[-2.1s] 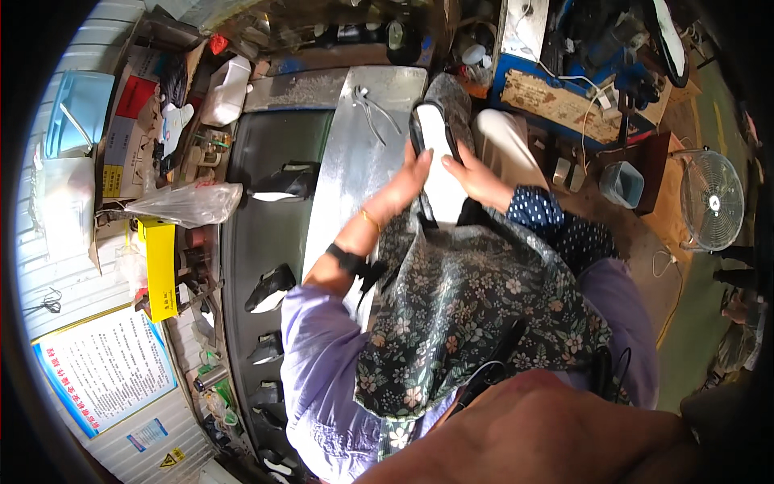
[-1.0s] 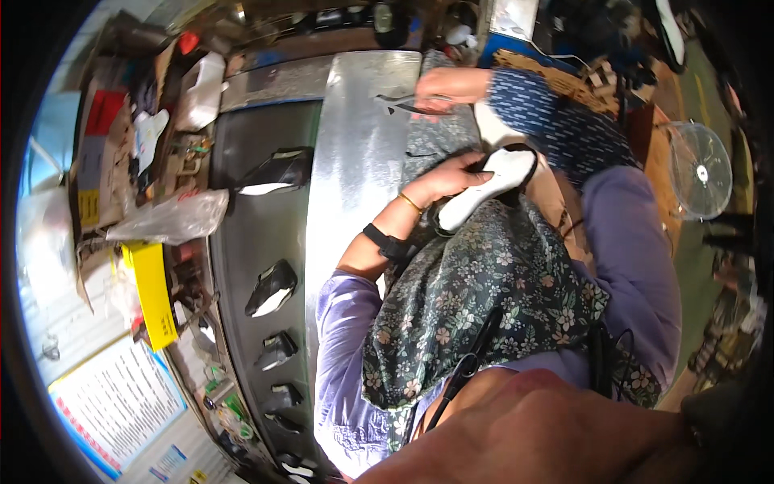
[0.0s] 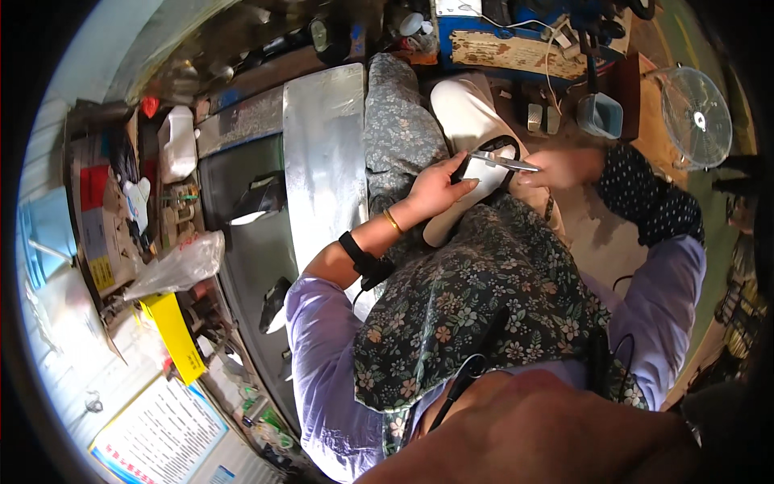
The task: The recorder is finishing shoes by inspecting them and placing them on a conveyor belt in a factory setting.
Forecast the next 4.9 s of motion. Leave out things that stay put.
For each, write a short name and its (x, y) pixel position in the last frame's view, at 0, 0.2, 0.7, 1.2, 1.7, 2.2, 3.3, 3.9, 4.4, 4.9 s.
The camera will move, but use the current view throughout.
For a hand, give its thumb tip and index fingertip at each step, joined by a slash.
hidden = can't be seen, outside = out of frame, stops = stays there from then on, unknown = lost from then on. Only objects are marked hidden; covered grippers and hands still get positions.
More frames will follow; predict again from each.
metal lasting pliers: (505, 162) (507, 163) (502, 160) (495, 140) (473, 160) (425, 131) (331, 125) stops
black shoe with white insole: (472, 191) (474, 187) (464, 186) (457, 185) (449, 193) (373, 216) (339, 204) (339, 204) (339, 204) (283, 194)
black shoe with white insole: outside outside outside outside outside outside hidden (343, 136) (229, 93) (238, 71)
left hand: (474, 184)/(465, 150) (476, 185)/(466, 150) (481, 145)/(486, 155) (473, 178)/(473, 159) (463, 189)/(464, 167) (383, 208)/(373, 188) (447, 145)/(448, 129) (291, 166)/(309, 157) (218, 100)/(209, 102) (344, 217)/(308, 206)
right hand: (522, 183)/(531, 186) (523, 182)/(529, 176) (516, 176)/(522, 165) (506, 167)/(521, 175) (483, 186)/(500, 181) (423, 162)/(443, 162) unknown

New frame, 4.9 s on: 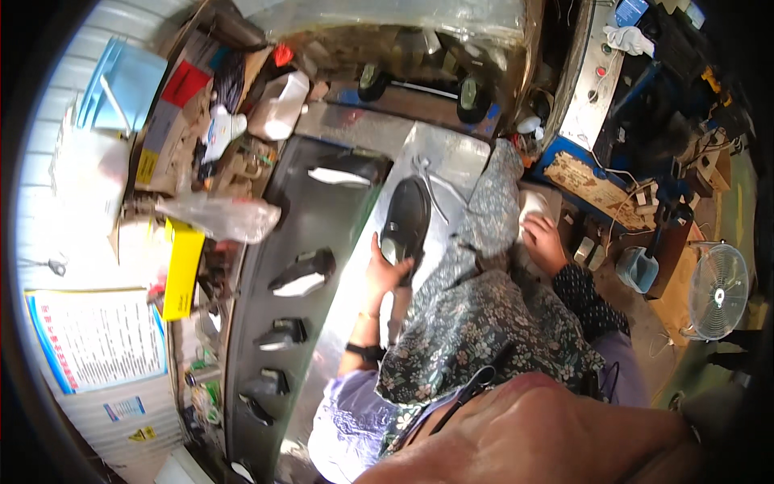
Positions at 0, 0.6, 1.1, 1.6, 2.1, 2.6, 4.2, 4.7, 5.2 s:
black shoe with white insole: (405, 227) (486, 322) (722, 148) (728, 134) (731, 129) (726, 99) (724, 94) (730, 96) (734, 107)
left hand: (408, 260)/(382, 233) (429, 262)/(451, 264) (489, 262)/(493, 249) (420, 293)/(421, 291) (449, 265)/(450, 261) (443, 263)/(444, 260) (420, 273)/(419, 266) (403, 284)/(402, 275) (453, 211)/(454, 195)
right hand: (525, 235)/(522, 227) (503, 321)/(496, 284) (700, 179)/(719, 157) (711, 152)/(723, 131) (710, 145)/(724, 126) (710, 113)/(722, 96) (719, 106)/(727, 89) unknown

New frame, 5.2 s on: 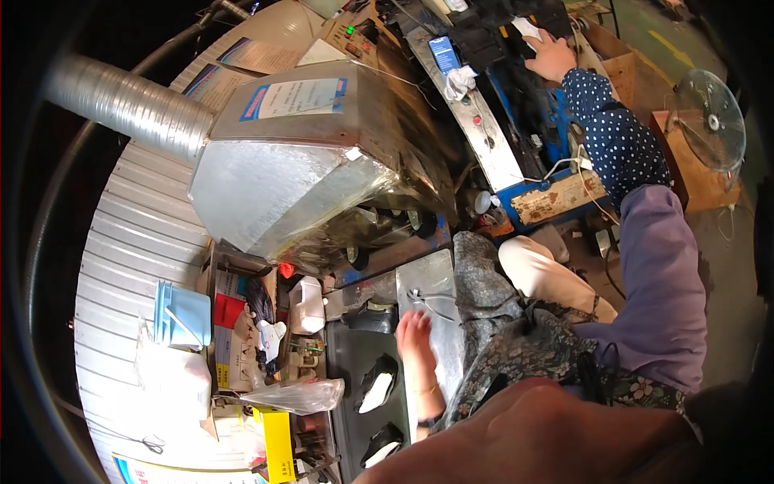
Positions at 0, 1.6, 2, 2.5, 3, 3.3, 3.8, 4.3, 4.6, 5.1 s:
black shoe with white insole: (528, 36) (405, 276) (382, 264) stops
black shoe with white insole: (370, 318) (370, 318) (386, 331) (484, 343) (510, 305) (497, 317) (489, 339) (484, 331) (483, 339) (483, 331)
left hand: (414, 322)/(415, 312) (386, 335)/(381, 339) (375, 326)/(377, 330) (451, 330)/(454, 315) (495, 282)/(472, 277) (483, 301)/(469, 292) (477, 325)/(457, 303) (470, 318)/(447, 303) (462, 317)/(452, 303) (466, 310)/(458, 298)
right hand: (531, 63)/(526, 36) (399, 281)/(398, 268) (446, 338)/(438, 325) (477, 322)/(471, 314) (494, 273)/(499, 255) (493, 283)/(488, 271) (474, 314)/(463, 307) (471, 308)/(471, 301) (488, 308)/(490, 313) (479, 320)/(483, 307)

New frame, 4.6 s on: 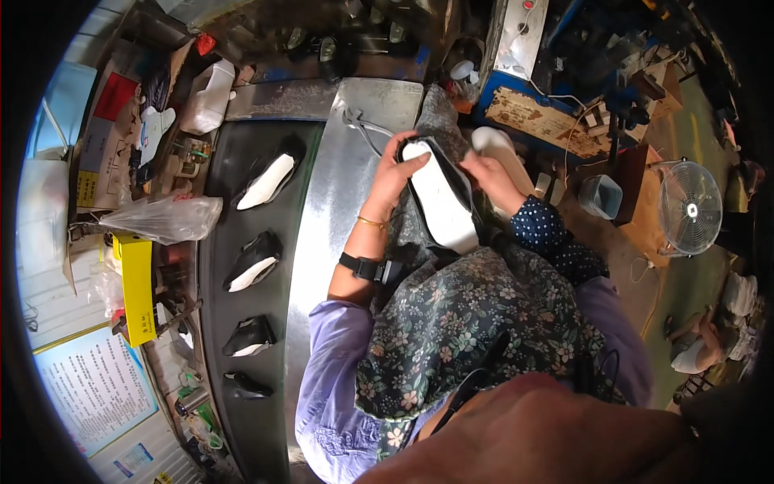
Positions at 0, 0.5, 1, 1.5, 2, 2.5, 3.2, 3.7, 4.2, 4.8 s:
black shoe with white insole: (440, 196) (443, 186) (434, 184) (426, 181) (419, 188) (422, 185) (463, 161) (705, 55) (698, 42) (660, 16)
left hand: (430, 155)/(421, 132) (434, 149)/(424, 130) (398, 125)/(413, 126) (400, 145)/(398, 159) (383, 170)/(414, 163) (391, 162)/(418, 152) (417, 149)/(444, 140) (451, 177)/(455, 175) (465, 165)/(465, 166) (343, 143)/(331, 123)
right hand: (463, 161)/(457, 168) (443, 170)/(451, 156) (438, 181)/(442, 148) (428, 162)/(443, 146) (428, 162)/(427, 147) (427, 218)/(437, 155) (468, 194)/(466, 142) (671, 48)/(678, 36) (652, 37)/(661, 24) (648, 26)/(651, 15)

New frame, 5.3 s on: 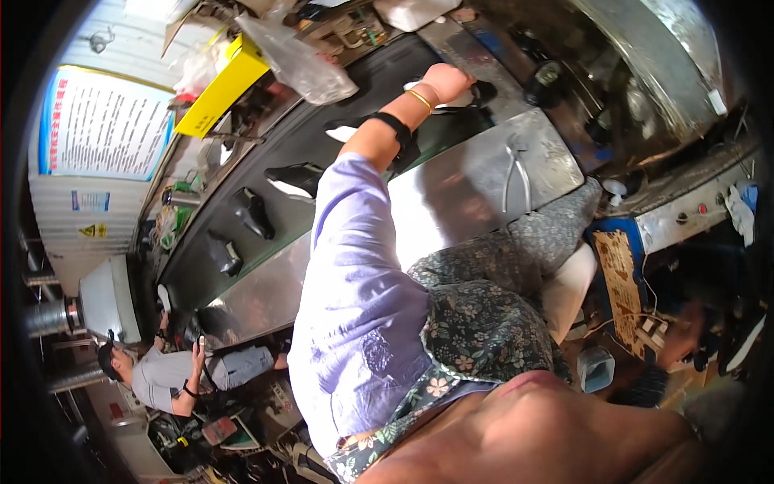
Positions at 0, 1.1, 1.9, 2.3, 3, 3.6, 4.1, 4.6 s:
black shoe with white insole: (450, 93) (542, 268) (549, 264) (546, 284) (533, 258) (535, 256) (528, 235) (542, 275)
left hand: (462, 88)/(466, 82) (565, 192)/(570, 207) (570, 198)/(576, 210) (569, 209)/(573, 219) (552, 225)/(559, 206) (555, 213)/(560, 205) (532, 210)/(520, 194) (527, 197)/(538, 200)
right hand: (690, 305)/(696, 295) (573, 235)/(580, 225) (585, 229)/(587, 228) (570, 247)/(574, 239) (564, 251)/(548, 248) (535, 260)/(551, 242) (531, 240)/(549, 231) (550, 276)/(551, 245)

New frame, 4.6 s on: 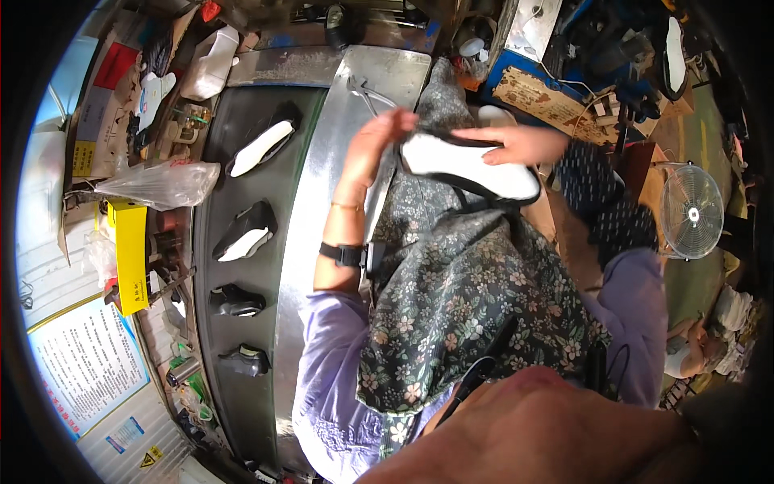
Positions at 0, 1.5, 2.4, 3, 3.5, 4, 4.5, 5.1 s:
metal lasting pliers: (371, 97) (541, 180) (549, 182) (529, 130) (382, 82) (378, 71) stops
black shoe with white insole: (469, 167) (496, 184) (481, 181) (445, 168) (362, 146) stops
left hand: (393, 125)/(411, 116) (496, 186)/(501, 157) (508, 170)/(502, 160) (455, 159)/(459, 152) (430, 209)/(414, 176) (450, 177)/(435, 151) (523, 182)/(520, 159) (530, 141)/(528, 122)
right hand: (478, 160)/(455, 137) (552, 205)/(551, 209) (547, 203)/(551, 199) (523, 156)/(529, 163) (408, 105)/(404, 93) (673, 38)/(691, 32) (674, 52)/(695, 52) (648, 100)/(688, 74)

